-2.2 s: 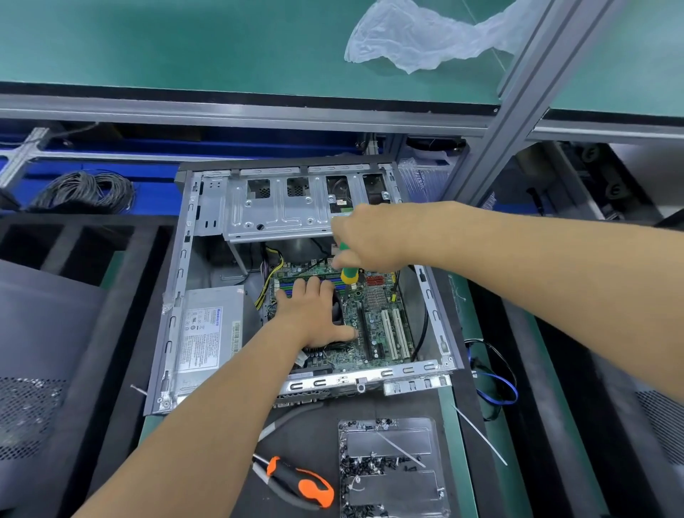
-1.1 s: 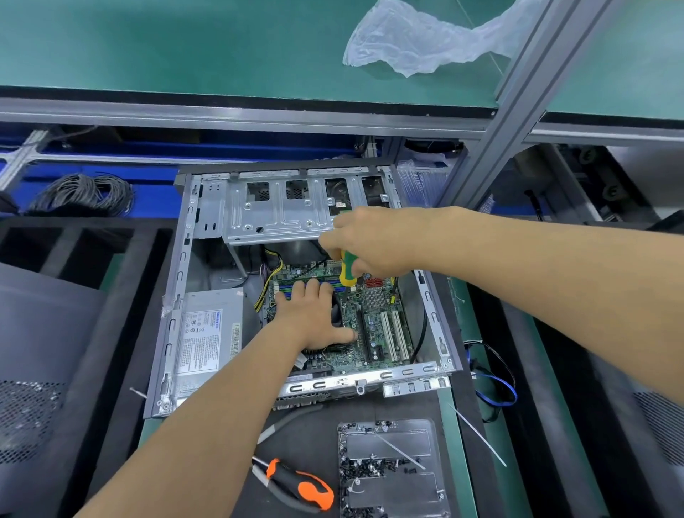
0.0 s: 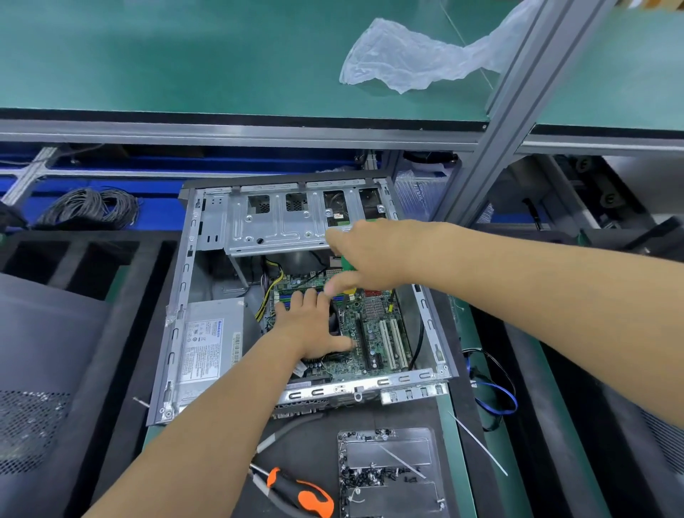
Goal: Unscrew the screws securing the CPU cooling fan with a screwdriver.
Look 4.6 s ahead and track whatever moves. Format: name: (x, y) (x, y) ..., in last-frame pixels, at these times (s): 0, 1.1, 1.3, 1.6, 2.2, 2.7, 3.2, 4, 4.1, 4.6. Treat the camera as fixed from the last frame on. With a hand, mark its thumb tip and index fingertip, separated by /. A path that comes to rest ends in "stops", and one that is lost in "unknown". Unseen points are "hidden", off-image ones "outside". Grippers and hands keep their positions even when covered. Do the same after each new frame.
green and yellow screwdriver: (349, 286) (346, 286) (340, 286) (342, 287) (387, 304) (386, 304) (356, 313) (348, 319) stops
left hand: (355, 340)/(326, 294) (329, 351)/(327, 288) (329, 351)/(327, 288) (328, 351)/(327, 288) (343, 354)/(352, 323) (343, 353)/(350, 333) (344, 354)/(347, 333) (352, 352)/(347, 306) (339, 360)/(334, 302) (334, 352)/(331, 298)
right hand: (327, 283)/(342, 252) (330, 270)/(338, 251) (329, 289)/(327, 264) (333, 279)/(333, 257) (396, 293)/(400, 285) (393, 293)/(401, 287) (355, 298)/(351, 282) (328, 291)/(342, 277) (327, 308)/(324, 289) (335, 310)/(329, 287)

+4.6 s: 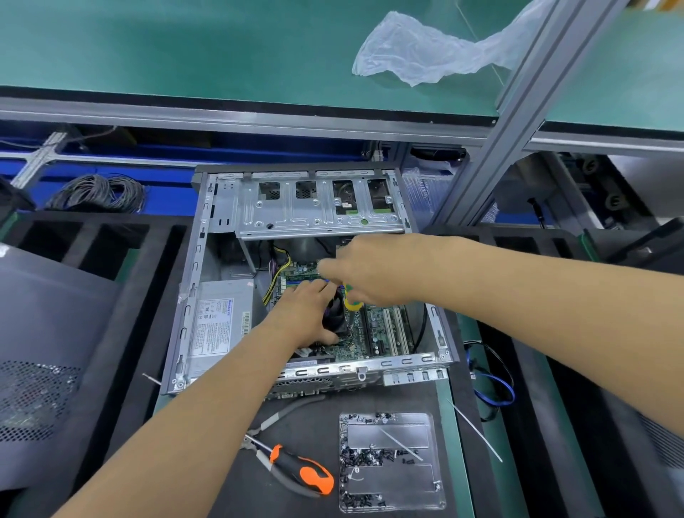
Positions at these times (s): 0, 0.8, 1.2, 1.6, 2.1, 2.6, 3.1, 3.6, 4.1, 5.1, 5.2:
green and yellow screwdriver: (353, 303) (358, 300) (356, 291) (351, 299) (351, 300) (352, 298) (360, 302) (357, 306) (354, 287) (357, 300) (357, 299)
right hand: (343, 293)/(337, 271) (354, 295)/(362, 270) (345, 306)/(349, 270) (347, 307)/(335, 279) (351, 308)/(334, 285) (346, 312)/(341, 276) (342, 301)/(355, 265) (333, 308)/(350, 261) (331, 317)/(354, 272) (357, 307)/(347, 276) (355, 314)/(356, 273)

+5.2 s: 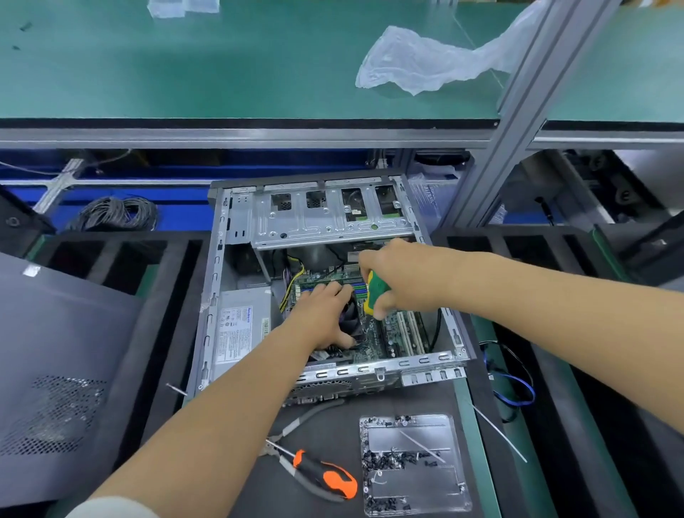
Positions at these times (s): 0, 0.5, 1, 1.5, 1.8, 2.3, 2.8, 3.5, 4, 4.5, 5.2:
green and yellow screwdriver: (372, 301) (371, 301) (369, 302) (335, 255) (317, 268) (309, 274) (304, 275) (300, 276) (299, 276) (302, 281) (290, 277)
left hand: (354, 342)/(351, 285) (353, 342)/(349, 287) (361, 349)/(352, 288) (336, 276)/(345, 253) (317, 289)/(322, 273) (312, 291)/(310, 279) (310, 293)/(302, 281) (311, 293)/(295, 283) (316, 293)/(294, 282) (307, 299)/(304, 281) (301, 290)/(294, 279)
right hand: (370, 315)/(370, 275) (374, 308)/(362, 284) (366, 303)/(353, 285) (328, 236)/(342, 224) (305, 252)/(319, 240) (294, 256)/(309, 243) (281, 261)/(294, 238) (275, 274)/(288, 240) (268, 270)/(294, 242) (266, 256)/(299, 245) (291, 283)/(276, 265)

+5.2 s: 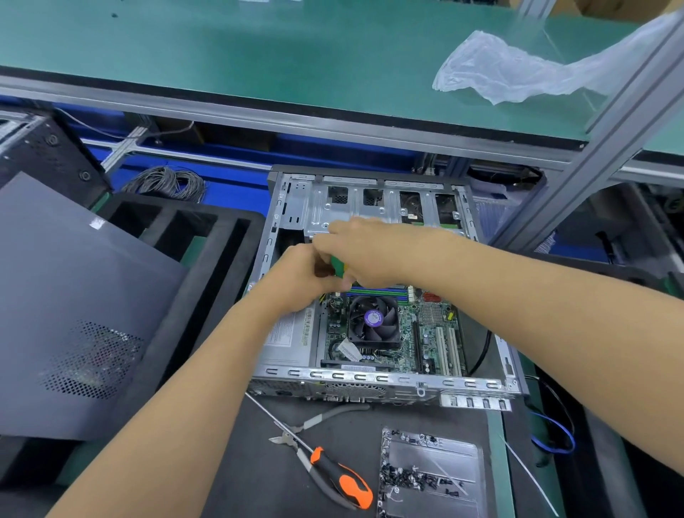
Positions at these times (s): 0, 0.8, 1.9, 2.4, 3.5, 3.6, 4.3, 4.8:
left hand: (349, 287)/(345, 275) (355, 301)/(333, 277) (318, 268)/(329, 273) (320, 268)/(317, 288) (321, 265)/(320, 284) (322, 263)/(322, 280) (322, 266)/(328, 272) (352, 284)/(345, 275)
right hand: (342, 279)/(330, 258) (331, 264)/(340, 245) (349, 276)/(331, 262) (337, 267)/(320, 266) (345, 278)/(331, 266) (335, 279)/(344, 250) (337, 266)/(342, 250) (329, 246)/(338, 244)

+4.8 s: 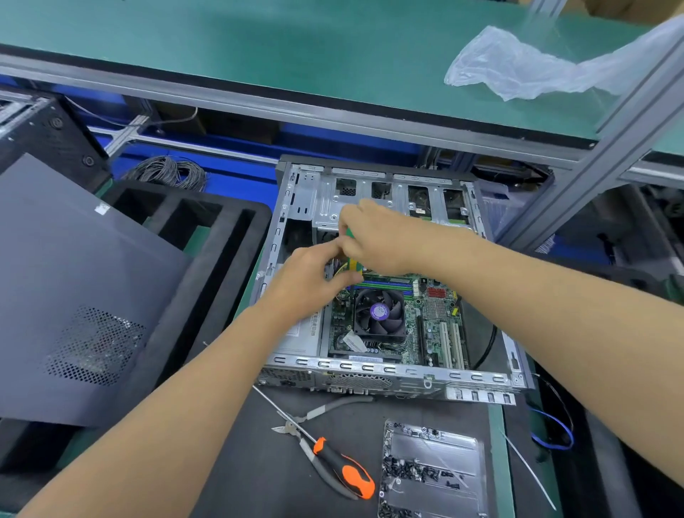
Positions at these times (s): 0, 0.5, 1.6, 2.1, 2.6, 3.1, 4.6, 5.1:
green and yellow screwdriver: (354, 265) (355, 258) (353, 251) (350, 256) (346, 259) (366, 268) (349, 273) (345, 278)
left hand: (361, 275)/(354, 266) (360, 268)/(342, 256) (360, 270)/(345, 261) (354, 268)/(347, 256) (362, 266)/(337, 256) (310, 257)/(336, 231) (308, 257)/(326, 243) (305, 257)/(322, 249)
right hand: (339, 237)/(348, 235) (328, 239)/(355, 229) (333, 249)/(342, 217) (338, 242)/(334, 227) (332, 244)/(346, 236) (342, 237)/(387, 252) (326, 259)/(347, 253) (328, 265)/(340, 257)

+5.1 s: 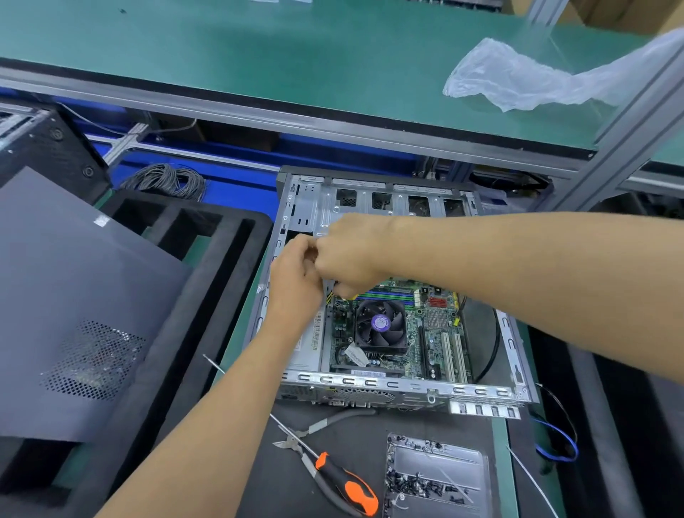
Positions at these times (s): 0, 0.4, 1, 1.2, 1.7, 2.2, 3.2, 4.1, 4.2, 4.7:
green and yellow screwdriver: (347, 290) (353, 289) (354, 284) (357, 281) (370, 256) (367, 262) (355, 283) (348, 282) (348, 280) (343, 279)
left hand: (307, 269)/(324, 261) (307, 266)/(328, 256) (359, 198)/(374, 189) (348, 197)/(377, 250) (389, 239)/(393, 242) (380, 233)/(385, 219) (355, 282)/(375, 263) (357, 278)/(344, 263) (361, 268)/(338, 250) (345, 274)/(343, 258)
right hand: (330, 278)/(342, 269) (325, 258)/(350, 259) (360, 203)/(353, 201) (403, 209)/(398, 210) (526, 308)/(523, 300) (543, 308)/(533, 302) (524, 309)/(526, 301) stops

